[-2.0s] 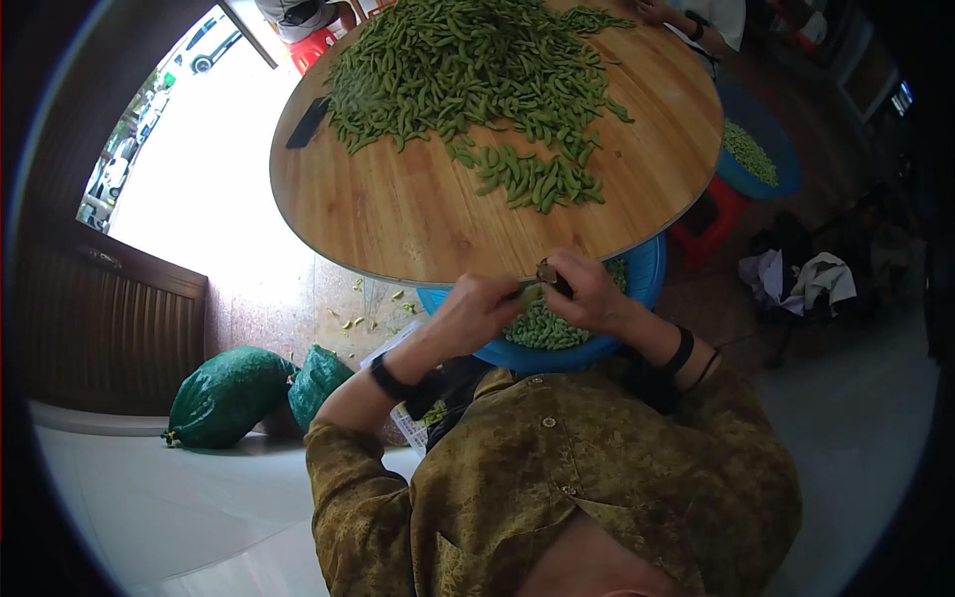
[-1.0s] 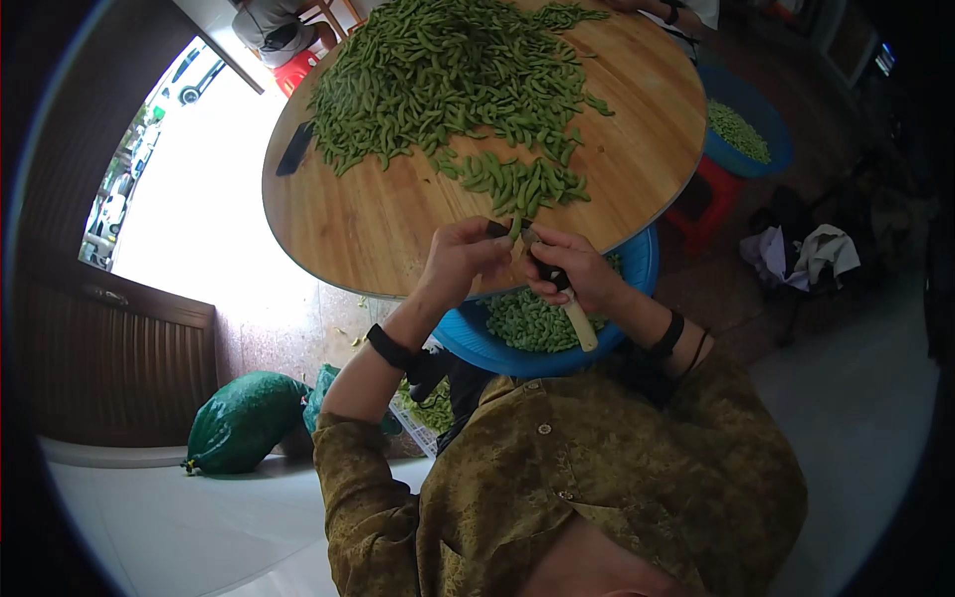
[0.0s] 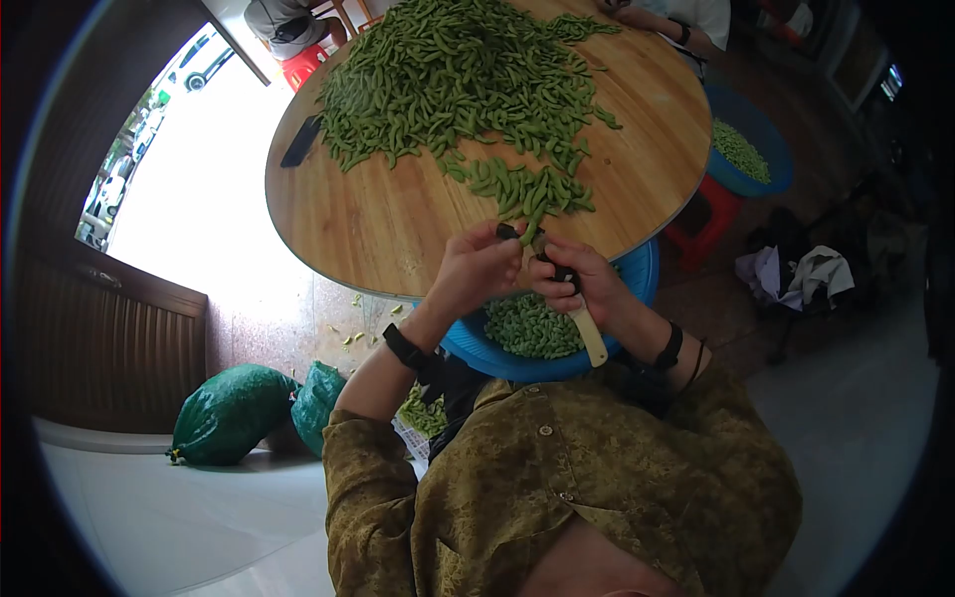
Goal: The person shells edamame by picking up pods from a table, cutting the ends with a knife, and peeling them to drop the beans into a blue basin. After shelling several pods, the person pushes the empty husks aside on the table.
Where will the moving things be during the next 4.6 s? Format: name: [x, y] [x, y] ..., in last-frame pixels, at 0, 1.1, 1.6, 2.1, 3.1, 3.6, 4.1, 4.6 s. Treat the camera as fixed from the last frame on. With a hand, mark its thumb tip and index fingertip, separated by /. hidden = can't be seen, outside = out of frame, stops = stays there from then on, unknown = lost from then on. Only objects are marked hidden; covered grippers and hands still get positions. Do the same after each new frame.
small knife with pale handle: [573, 303] [548, 260] [548, 278] [578, 282] [580, 296] [566, 300] [565, 300] [575, 305]
green edamame pod: [530, 231] [529, 270] [532, 286] [559, 292] hidden hidden hidden hidden
green edamame pod: hidden hidden hidden hidden [468, 180] [522, 231] [523, 235] [528, 238]
left hand: [516, 241]/[518, 234] [526, 275]/[519, 279] [522, 292]/[525, 285] [548, 321]/[558, 297] [474, 188]/[468, 180] [510, 244]/[513, 241] [507, 242]/[513, 236] [525, 252]/[522, 240]
right hand: [552, 246]/[531, 239] [537, 268]/[547, 253] [538, 285]/[544, 272] [571, 296]/[573, 276] [556, 258]/[537, 246] [544, 256]/[518, 236] [543, 257]/[518, 235] [552, 248]/[531, 240]

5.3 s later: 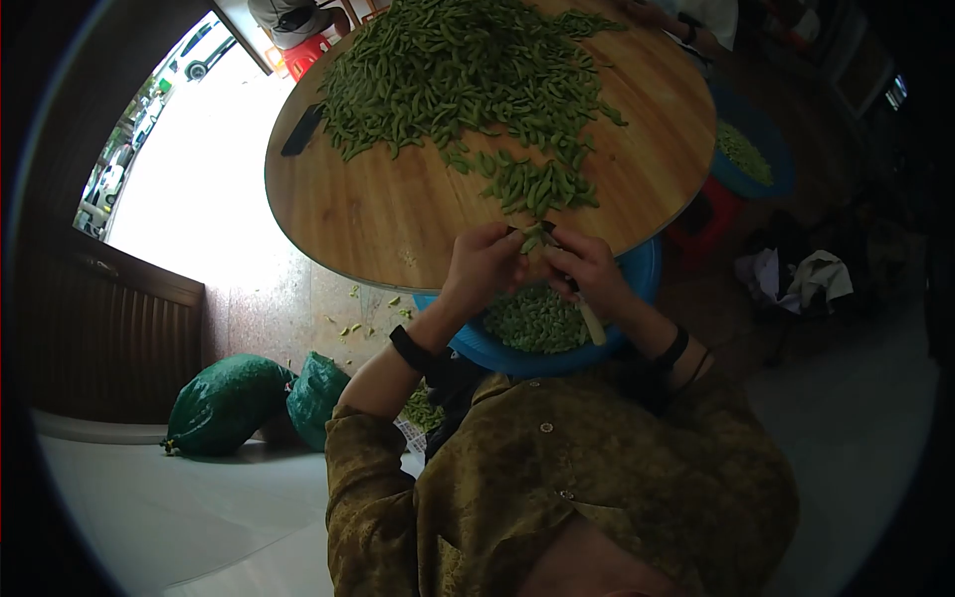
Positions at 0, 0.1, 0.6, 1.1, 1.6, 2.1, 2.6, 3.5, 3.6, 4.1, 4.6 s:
small knife with pale handle: [576, 293] [569, 249] [561, 248] [583, 270] [573, 251] [555, 227] [544, 287] [588, 295] [586, 293] [575, 297] [575, 298]
green edamame pod: [531, 240] [534, 246] [541, 263] [544, 262] [545, 273] hidden hidden hidden hidden hidden hidden
green edamame pod: hidden hidden hidden hidden hidden hidden hidden hidden [468, 174] [530, 229] [529, 236]
left hand: [519, 234]/[525, 248] [522, 239]/[525, 247] [532, 257]/[537, 261] [538, 264]/[541, 265] [542, 278]/[554, 270] [493, 289]/[484, 280] [490, 186]/[483, 181] [479, 196]/[488, 187] [466, 199]/[473, 185] [520, 241]/[523, 245] [518, 245]/[524, 240]
right hand: [550, 258]/[534, 250] [546, 253]/[545, 239] [551, 252]/[559, 235] [553, 248]/[553, 250] [557, 263]/[559, 256] [539, 241]/[543, 231] [542, 298]/[543, 283] [560, 254]/[544, 250] [559, 254]/[542, 249] [551, 250]/[534, 249] [552, 258]/[530, 247]

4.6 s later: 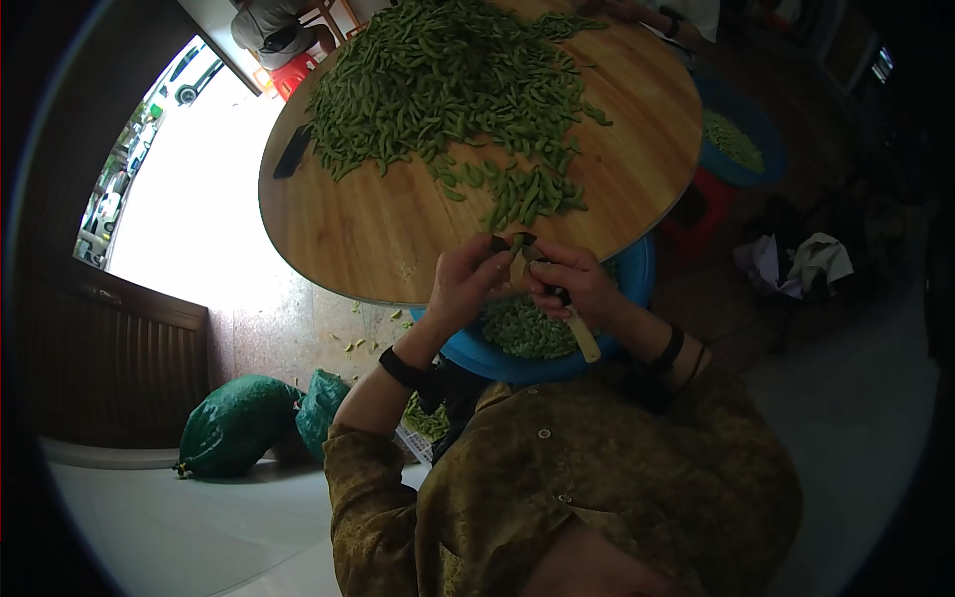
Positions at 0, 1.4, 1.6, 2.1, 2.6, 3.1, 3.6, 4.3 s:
small knife with pale handle: [566, 304] [545, 275] [538, 288] [574, 300] [572, 302] [568, 313] stops
green edamame pod: [516, 246] [529, 282] [527, 300] hidden hidden hidden hidden hidden
green edamame pod: hidden hidden hidden [495, 218] [517, 235] [516, 250] stops
left hand: [506, 256]/[512, 250] [524, 292]/[526, 297] [517, 319]/[518, 320] [475, 240]/[493, 224] [512, 250]/[500, 241] [511, 263]/[507, 263] [511, 263]/[508, 260] [512, 263]/[505, 268]
right hand: [539, 266]/[518, 257] [540, 285]/[543, 264] [539, 295]/[540, 277] [539, 293]/[538, 283] [547, 258]/[529, 250] [542, 268]/[522, 267] [541, 269]/[521, 265] [541, 264]/[517, 253]

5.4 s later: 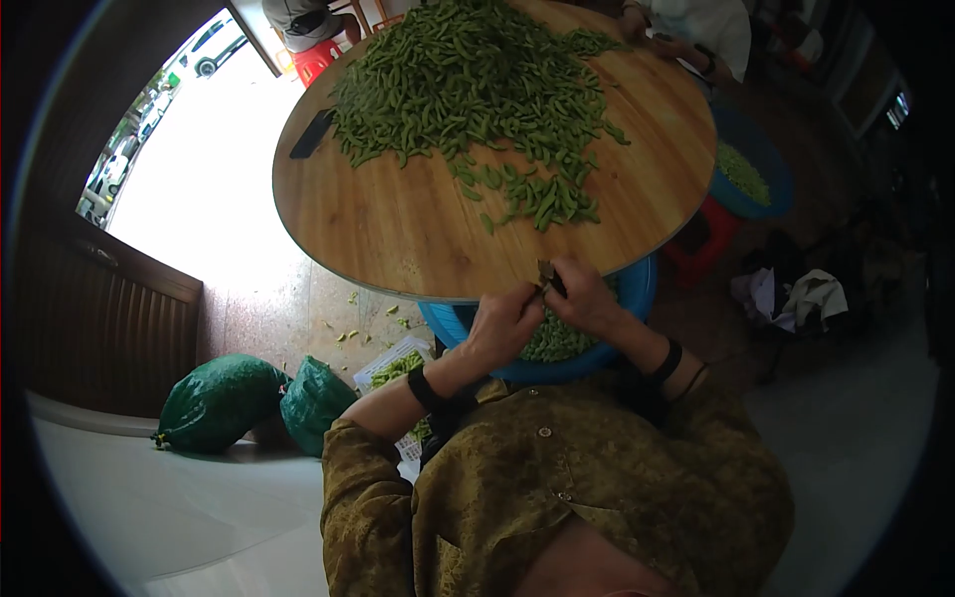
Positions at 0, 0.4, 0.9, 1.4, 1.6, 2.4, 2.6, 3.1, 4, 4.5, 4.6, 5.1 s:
small knife with pale handle: [554, 279] [539, 305] [562, 280] [582, 312] [585, 308] [569, 315] [569, 314] [574, 316] [573, 317] [557, 274] [557, 276] [559, 307]
green edamame pod: [488, 222] [488, 222] [488, 222] [488, 222] [487, 215] [534, 256] [534, 256] [534, 261] [541, 245] [534, 268] [536, 272] hidden
left hand: [536, 297]/[532, 297] [542, 301]/[546, 307] [548, 317]/[545, 308] [471, 242]/[460, 239] [490, 219]/[477, 217] [524, 261]/[526, 268] [524, 261]/[525, 269] [519, 261]/[526, 260] [530, 253]/[525, 250] [525, 271]/[521, 279] [528, 275]/[522, 279] [433, 351]/[421, 347]
right hand: [548, 287]/[559, 275] [547, 316]/[549, 298] [563, 295]/[569, 278] [548, 295]/[546, 289] [556, 281]/[548, 272] [551, 275]/[526, 250] [552, 275]/[526, 250] [555, 271]/[536, 271] [561, 257]/[545, 258] [545, 280]/[553, 258] [545, 285]/[551, 263] [552, 316]/[549, 304]

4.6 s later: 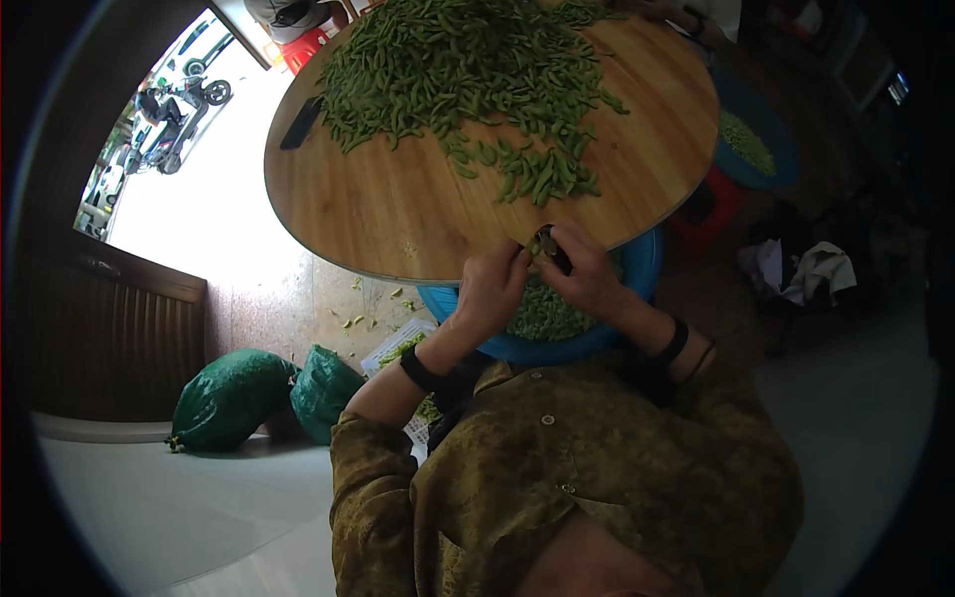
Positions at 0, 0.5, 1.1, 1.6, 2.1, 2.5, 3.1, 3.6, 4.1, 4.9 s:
small knife with pale handle: [557, 254] [561, 286] [585, 278] [584, 284] [583, 289] [584, 296] [576, 289] [556, 245] [558, 254] [585, 272]
green edamame pod: hidden hidden [499, 179] [534, 217] [533, 224] [535, 226] [535, 222] [537, 244] [542, 260] [563, 275]
left hand: [526, 254]/[521, 258] [433, 337]/[420, 333] [497, 191]/[484, 185] [521, 236]/[524, 232] [519, 243]/[521, 237] [522, 244]/[526, 245] [521, 230]/[525, 248] [529, 260]/[522, 260] [535, 279]/[532, 273] [550, 303]/[560, 283]
right hand: [544, 264]/[550, 240] [554, 295]/[551, 282] [564, 230]/[548, 224] [558, 233]/[536, 225] [552, 242]/[536, 241] [560, 241]/[535, 233] [551, 248]/[543, 250] [545, 257]/[551, 239] [550, 262]/[552, 250] [572, 289]/[575, 270]

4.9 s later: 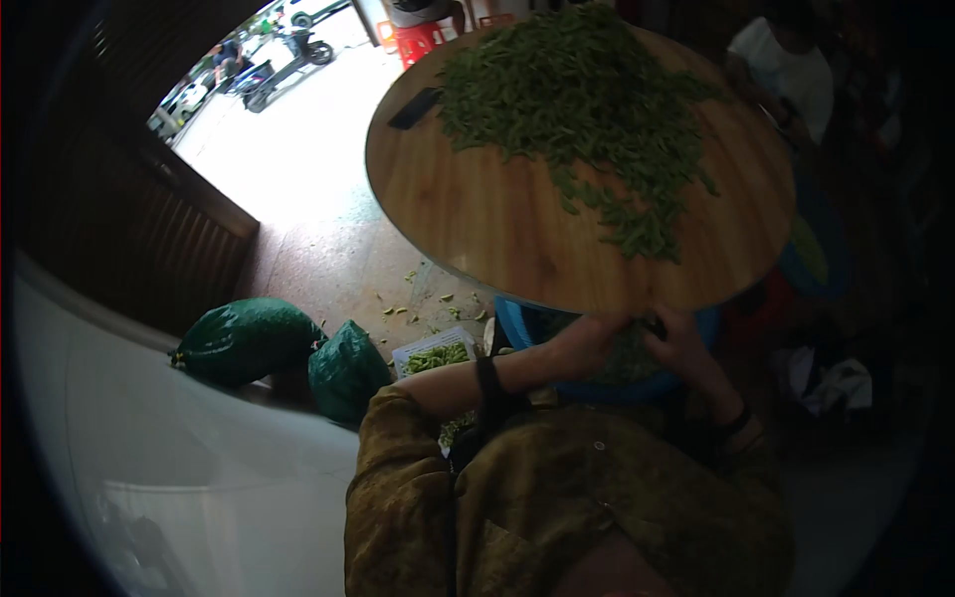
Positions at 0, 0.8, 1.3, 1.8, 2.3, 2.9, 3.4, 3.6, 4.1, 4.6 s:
small knife with pale handle: [657, 327] [654, 335] [649, 335] [663, 327] [691, 278] [656, 260] [652, 257] [660, 251] [657, 273] [630, 251]
green edamame pod: [569, 209] [566, 186] [624, 269] [635, 257] [644, 200] [624, 184] [617, 195] [617, 213] [619, 234] [618, 251]
left hand: [618, 346]/[632, 331] [558, 206]/[570, 201] [618, 276]/[612, 278] [628, 263]/[630, 263] [625, 195]/[639, 190] [618, 193]/[606, 189] [609, 198]/[606, 213] [609, 215]/[601, 228] [616, 239]/[611, 238] [617, 259]/[615, 265]
right hand: [641, 338]/[648, 322] [631, 306]/[625, 302] [641, 288]/[627, 285] [652, 279]/[640, 280] [669, 211]/[661, 221] [642, 193]/[635, 195] [628, 205]/[626, 210] [631, 212]/[631, 214] [627, 240]/[631, 244] [626, 259]/[630, 248]

